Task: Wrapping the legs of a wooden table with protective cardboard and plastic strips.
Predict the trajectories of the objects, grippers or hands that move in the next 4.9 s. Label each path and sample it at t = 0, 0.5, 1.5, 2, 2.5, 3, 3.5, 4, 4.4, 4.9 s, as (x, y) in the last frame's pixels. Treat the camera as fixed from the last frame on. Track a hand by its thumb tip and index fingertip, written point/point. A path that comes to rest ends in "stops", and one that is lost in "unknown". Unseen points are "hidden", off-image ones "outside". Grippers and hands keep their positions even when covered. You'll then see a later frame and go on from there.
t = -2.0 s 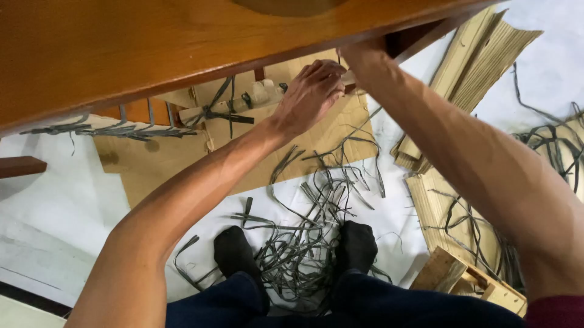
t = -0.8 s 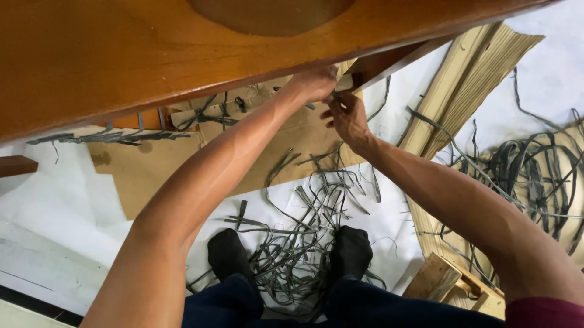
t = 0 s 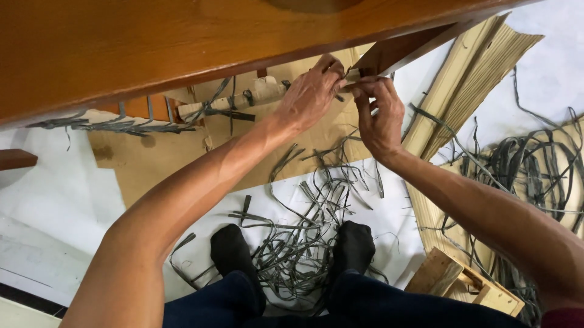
short grey plastic strip: (345, 84) (338, 81) (326, 92) (321, 92) (323, 90) (333, 81) (331, 76) (321, 86) (333, 79) (325, 83)
left hand: (343, 81)/(341, 78) (333, 83)/(329, 79) (330, 79)/(329, 70) (323, 67)/(327, 60) (324, 52)/(327, 57) (328, 75)/(329, 81) (331, 77)/(326, 74) (306, 63)/(311, 66) (330, 85)/(327, 79) (324, 75)/(326, 75)
right hand: (359, 90)/(359, 90) (347, 65)/(350, 66) (337, 77)/(334, 71) (337, 75)/(338, 68) (339, 99)/(341, 92) (344, 81)/(342, 78) (331, 84)/(330, 76) (333, 86)/(330, 83) (338, 78)/(331, 77) (333, 74)/(327, 78)

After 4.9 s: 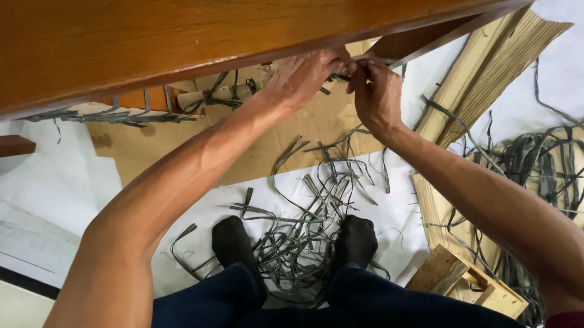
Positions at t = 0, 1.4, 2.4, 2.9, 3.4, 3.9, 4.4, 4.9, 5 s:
left hand: (345, 66)/(347, 65) (344, 69)/(342, 57) (346, 67)/(343, 64) (345, 65)/(341, 59) (345, 72)/(341, 67) (346, 69)/(343, 65) (341, 71)/(340, 68) (335, 57)/(333, 52) (334, 61)/(332, 52)
right hand: (355, 65)/(348, 69) (356, 61)/(360, 63) (353, 72)/(354, 71) (352, 77)/(349, 71) (358, 76)/(350, 70) (358, 77)/(349, 65) (362, 74)/(361, 52) (360, 77)/(364, 75) (362, 80)/(366, 78)

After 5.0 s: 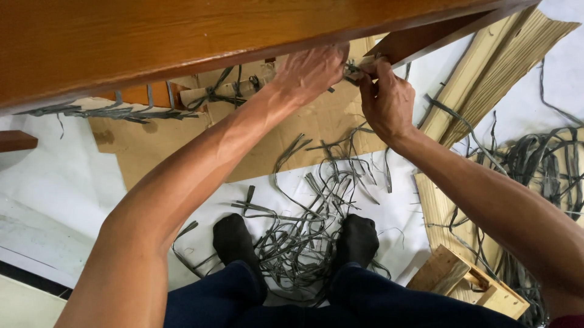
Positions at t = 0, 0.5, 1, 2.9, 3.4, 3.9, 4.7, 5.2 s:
short grey plastic strip: (351, 70) (285, 83) stops
long folded cardboard strip: (466, 80) (466, 80) (466, 80) (466, 80) (466, 80) (466, 80) (481, 69) (471, 43)
left hand: (336, 55)/(334, 45) (335, 58)/(335, 47) (313, 135)/(326, 130) unknown
right hand: (364, 74)/(368, 72) (369, 98)/(372, 81) (377, 116)/(381, 120) outside (419, 34)/(413, 11) (451, 91)/(452, 82) (444, 84)/(471, 62) (427, 72)/(435, 65)

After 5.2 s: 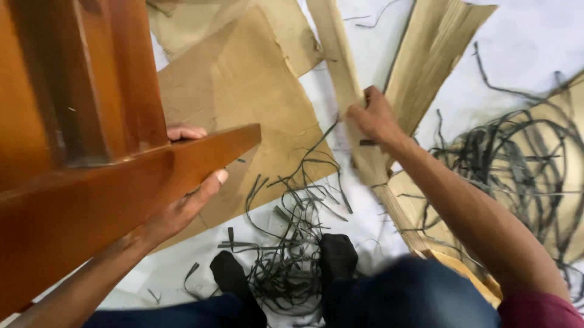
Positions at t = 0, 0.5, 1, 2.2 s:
long folded cardboard strip: (349, 91) (254, 105) (202, 131) (137, 311)
left hand: (221, 171)/(199, 138) (214, 193)/(211, 173) (229, 182)/(220, 162) (223, 225)/(213, 215)
right hand: (352, 107)/(363, 96) (269, 102)/(269, 92) (240, 132)/(241, 119) (247, 204)/(243, 191)

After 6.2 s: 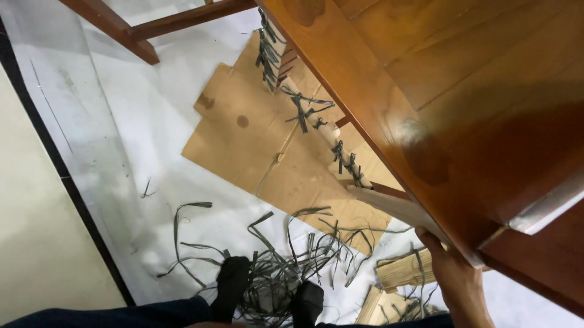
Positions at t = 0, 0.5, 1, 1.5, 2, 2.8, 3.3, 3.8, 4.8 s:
long folded cardboard strip: (411, 214) (412, 205) (408, 202) (409, 177) (418, 203) (439, 203) (456, 180) (456, 180) (441, 158)
long grey plastic strip: (394, 231) (394, 231) (394, 231) (394, 231) (394, 231) (394, 231) (394, 231) (392, 206) (529, 178)
right hand: (418, 229)/(428, 218) (425, 221)/(432, 208) (429, 214)/(440, 196) (435, 182)/(464, 163) (454, 196)/(465, 190) (466, 207)/(476, 224) (438, 199)/(438, 203) (391, 196)/(396, 203) (494, 157)/(491, 143)

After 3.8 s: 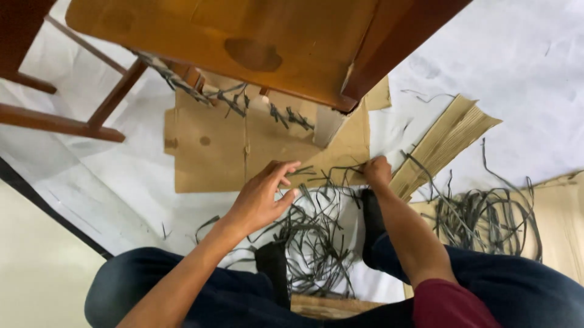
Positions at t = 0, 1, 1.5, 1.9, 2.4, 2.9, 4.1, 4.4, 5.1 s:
long folded cardboard strip: (328, 126) (319, 116) (314, 115) (310, 121) (312, 120) (316, 120) stops
long grey plastic strip: (365, 167) (352, 98) (365, 149) (361, 144) (361, 152) (288, 111) (310, 133) (306, 132) (305, 134)
left hand: (296, 193)/(298, 163) (317, 128)/(306, 100) (304, 96)/(304, 86) (306, 81)/(317, 78) (315, 80)/(314, 75) (291, 95)/(275, 85) (314, 135)/(319, 116) (321, 143)/(314, 109) (309, 144)/(313, 119)
right hand: (365, 159)/(374, 161) (362, 91)/(356, 82) (326, 111)/(330, 101) (322, 116)/(321, 99) (318, 113)/(325, 78) (322, 115)/(351, 104) (328, 116)/(337, 114) (326, 129)/(327, 120) (329, 121)/(328, 111)

